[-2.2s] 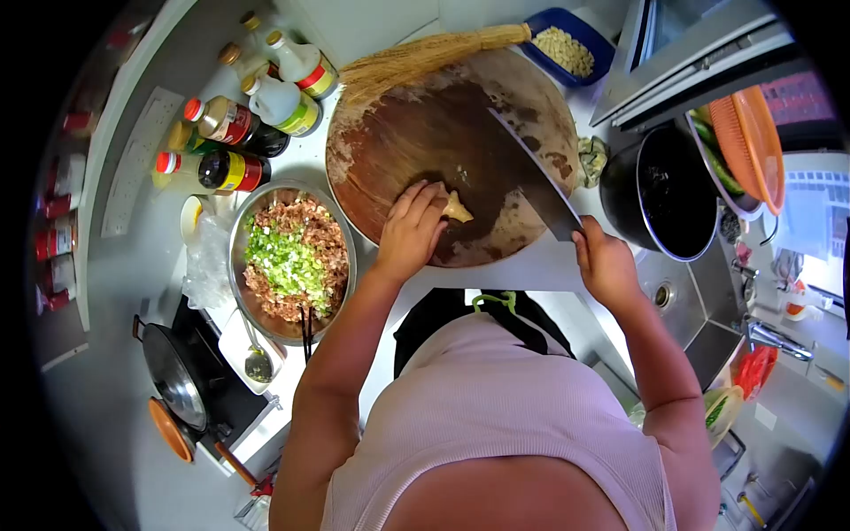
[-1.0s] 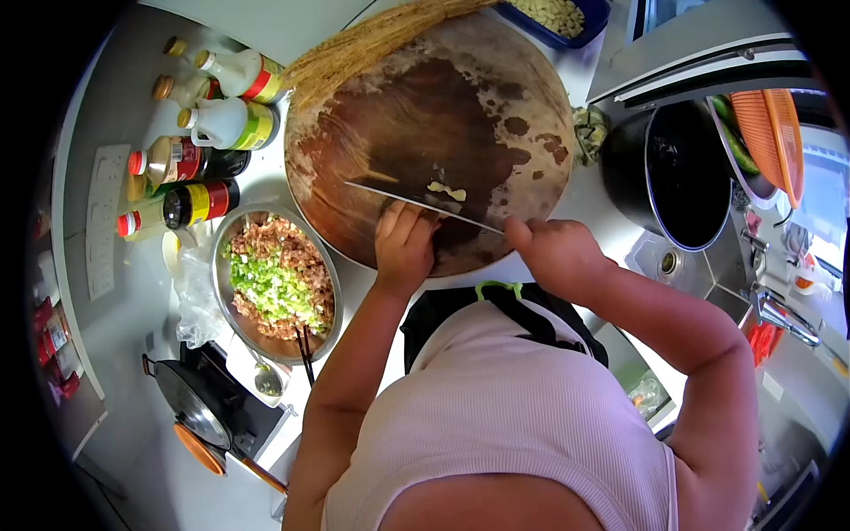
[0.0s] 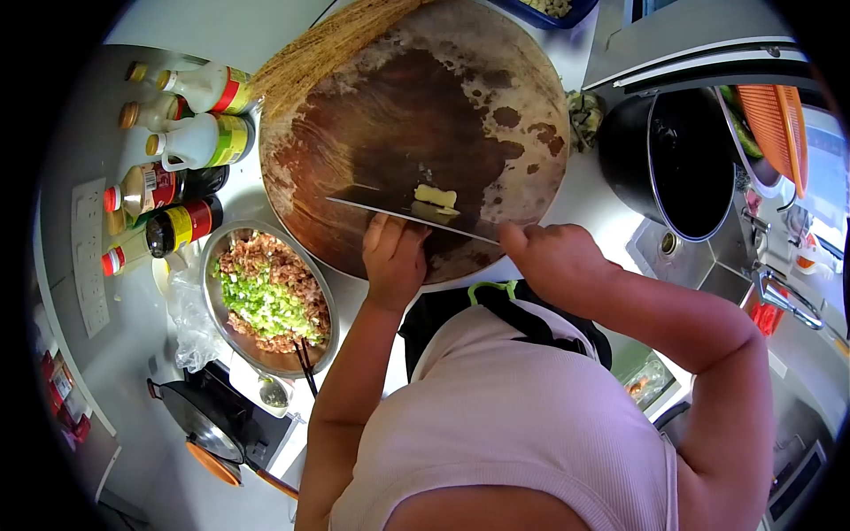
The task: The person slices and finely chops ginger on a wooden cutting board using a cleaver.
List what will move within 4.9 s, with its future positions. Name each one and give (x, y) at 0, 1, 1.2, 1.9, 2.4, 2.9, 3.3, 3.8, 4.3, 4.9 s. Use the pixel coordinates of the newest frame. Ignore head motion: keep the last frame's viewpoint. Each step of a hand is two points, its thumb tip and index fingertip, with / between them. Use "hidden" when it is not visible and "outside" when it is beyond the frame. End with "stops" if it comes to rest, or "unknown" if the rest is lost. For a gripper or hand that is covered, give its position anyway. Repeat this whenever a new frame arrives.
steel cleaver with red handle: (418, 218) (401, 208) (421, 215) (404, 209) (395, 207) (391, 209) (407, 211) (401, 206) (405, 216) (387, 213)
ginger: (432, 208) (427, 206) (427, 209) (424, 210) (423, 208) (424, 210) (424, 212) (421, 212) (421, 213) (415, 217)
left hand: (422, 226)/(423, 218) (420, 231)/(420, 222) (421, 229)/(420, 218) (423, 232)/(417, 224) (419, 235)/(416, 225) (420, 235)/(418, 226) (419, 233)/(413, 232) (416, 233)/(410, 232) (411, 238)/(408, 236) (409, 240)/(407, 235)
right hand: (533, 258)/(523, 240) (522, 254)/(507, 233) (543, 259)/(527, 235) (514, 246)/(502, 226) (511, 240)/(492, 216) (507, 242)/(490, 221) (514, 244)/(514, 221) (503, 240)/(502, 219) (508, 250)/(511, 227) (486, 248)/(492, 224)

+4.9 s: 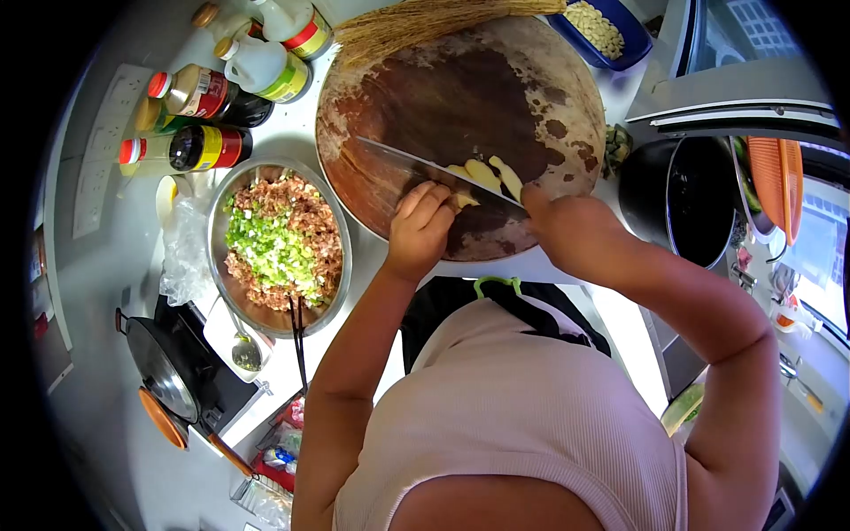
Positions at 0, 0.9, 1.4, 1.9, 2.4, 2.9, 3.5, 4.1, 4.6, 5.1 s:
steel cleaver with red handle: (446, 177) (424, 168) (441, 184) (442, 182) (414, 180) (438, 184) (397, 178) (433, 189) (396, 181) (429, 180)
left hand: (451, 212)/(452, 206) (449, 211)/(450, 208) (446, 215)/(448, 207) (444, 217)/(447, 207) (443, 219)/(446, 209) (440, 213)/(443, 209) stops
right hand: (530, 228)/(538, 209) (498, 211)/(508, 196) (537, 229)/(534, 212) (529, 230)/(534, 211) (489, 219)/(500, 204) (522, 228)/(529, 212) (467, 211)/(472, 191) (516, 230)/(524, 216) (468, 216)/(477, 196) (508, 222)/(513, 202)

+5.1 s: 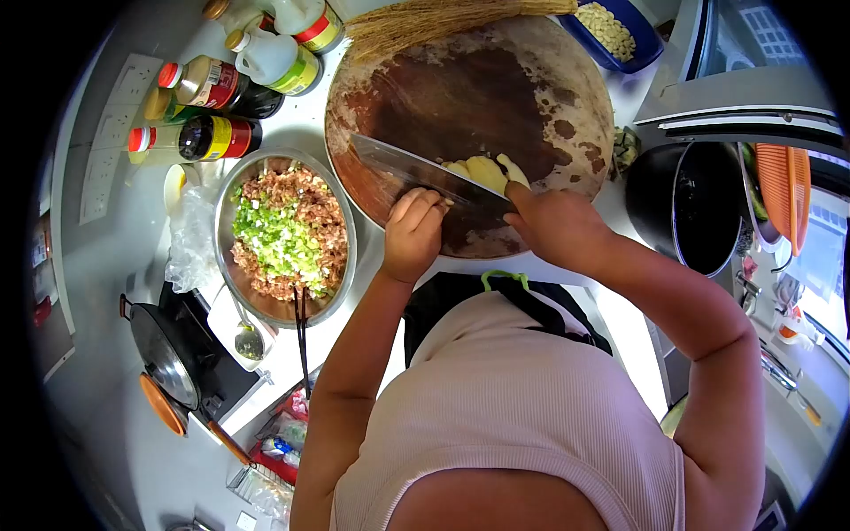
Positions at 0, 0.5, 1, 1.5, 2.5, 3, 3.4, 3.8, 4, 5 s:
steel cleaver with red handle: (436, 177) (438, 160) (484, 185) (487, 216) (593, 185) (603, 183) (600, 172) (587, 168) (590, 167) (532, 156)
ginger: (473, 177) (468, 181) (523, 193) (522, 214) (522, 191) (526, 191) (488, 175) (485, 177) (481, 176) (490, 155)
left hand: (441, 212)/(443, 208) (446, 207)/(441, 199) (399, 182)/(394, 165) (508, 219)/(510, 188) (511, 177)/(522, 166) (521, 185)/(526, 174) (493, 152)/(505, 134) (471, 179)/(488, 165) (467, 181)/(481, 167) (465, 163)/(476, 146)
right hand: (513, 220)/(519, 201) (535, 218)/(534, 200) (568, 252)/(571, 224) (557, 260)/(561, 255) (623, 265)/(630, 262) (626, 262)/(633, 260) (627, 253)/(635, 251) (617, 246)/(625, 244) (618, 248)/(626, 247) (600, 215)/(601, 207)

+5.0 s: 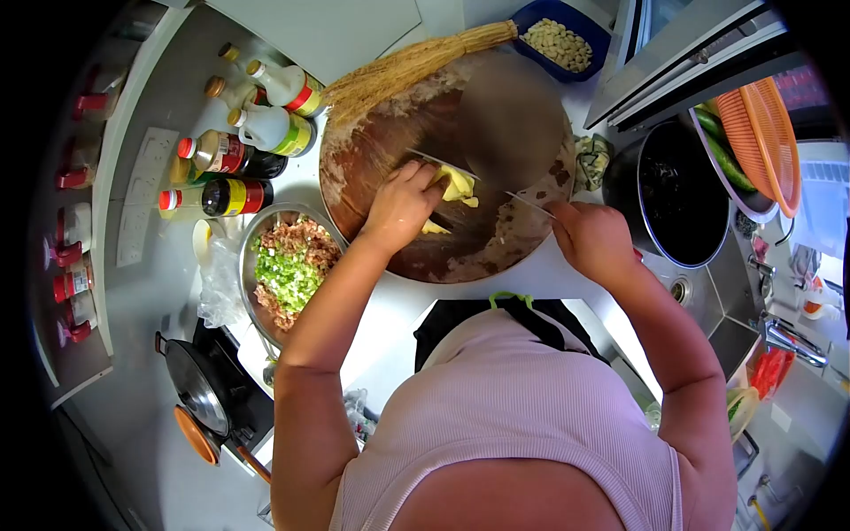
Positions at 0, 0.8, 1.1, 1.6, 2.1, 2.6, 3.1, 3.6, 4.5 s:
steel cleaver with red handle: (485, 182) (486, 182) (488, 185) (459, 179) (446, 164) stops
right hand: (558, 224)/(559, 216) (556, 232)/(553, 222) (559, 234)/(558, 226) (553, 233)/(545, 218) (536, 213)/(530, 195) (523, 205)/(525, 191) (526, 199)/(528, 187) (521, 197)/(524, 184) (519, 200)/(525, 189)

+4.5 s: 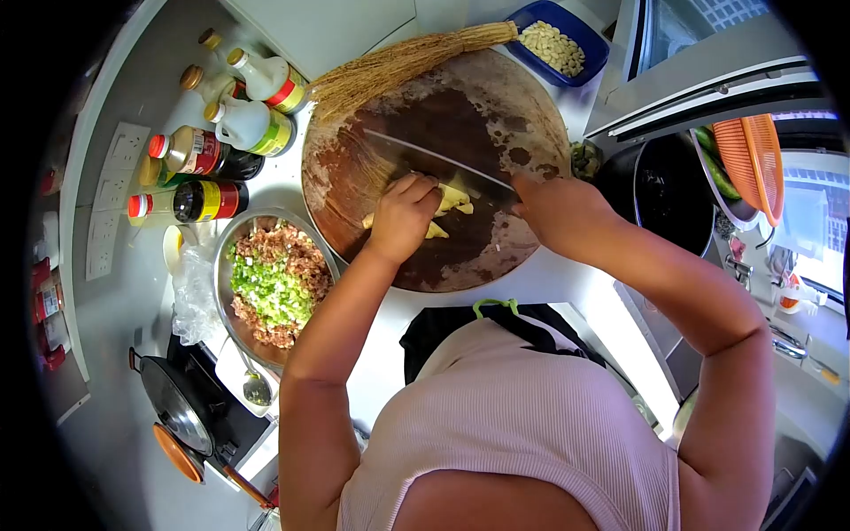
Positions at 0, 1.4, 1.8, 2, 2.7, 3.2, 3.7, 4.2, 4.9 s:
steel cleaver with red handle: (444, 165) (439, 169) (440, 169) (419, 149) (431, 157) (424, 196) (412, 188) stops
ginger: (449, 200) (442, 207) (441, 208) (441, 210) stops
right hand: (524, 210)/(529, 198) (507, 212)/(514, 198) (503, 213)/(515, 199) (477, 202)/(489, 191) (503, 207)/(512, 196) (521, 241)/(514, 229) (496, 230)/(499, 219) (489, 226)/(494, 215) (488, 223)/(501, 209)

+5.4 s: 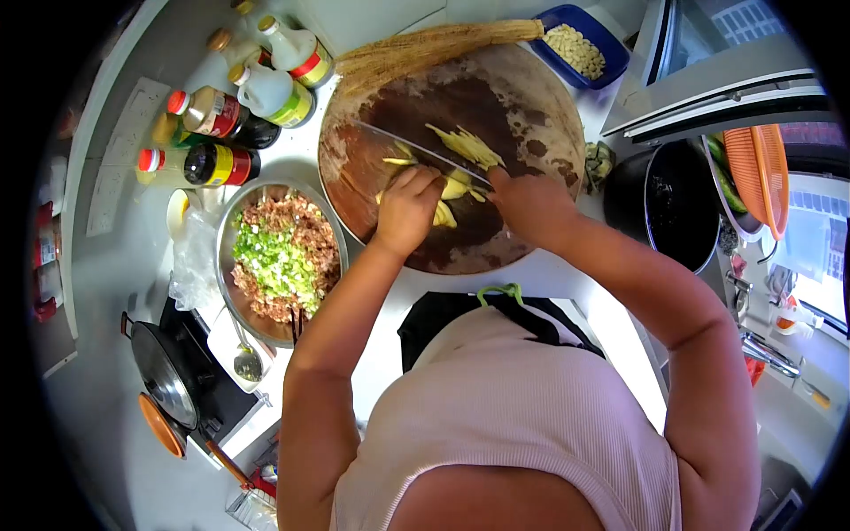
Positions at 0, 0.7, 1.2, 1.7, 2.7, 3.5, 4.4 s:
steel cleaver with red handle: (428, 154) (426, 159) (429, 140) (466, 137) (444, 156) (440, 181) (423, 174)
left hand: (437, 193)/(443, 183) (436, 199)/(442, 186) (416, 182)/(421, 174) (416, 172)/(422, 164) (414, 185)/(421, 172) (438, 207)/(440, 193) (436, 203)/(440, 191)
right hand: (494, 203)/(508, 192) (492, 209)/(505, 198) (497, 192)/(507, 181) (526, 198)/(535, 189) (513, 197)/(522, 187) (540, 220)/(530, 206) (501, 209)/(509, 200)

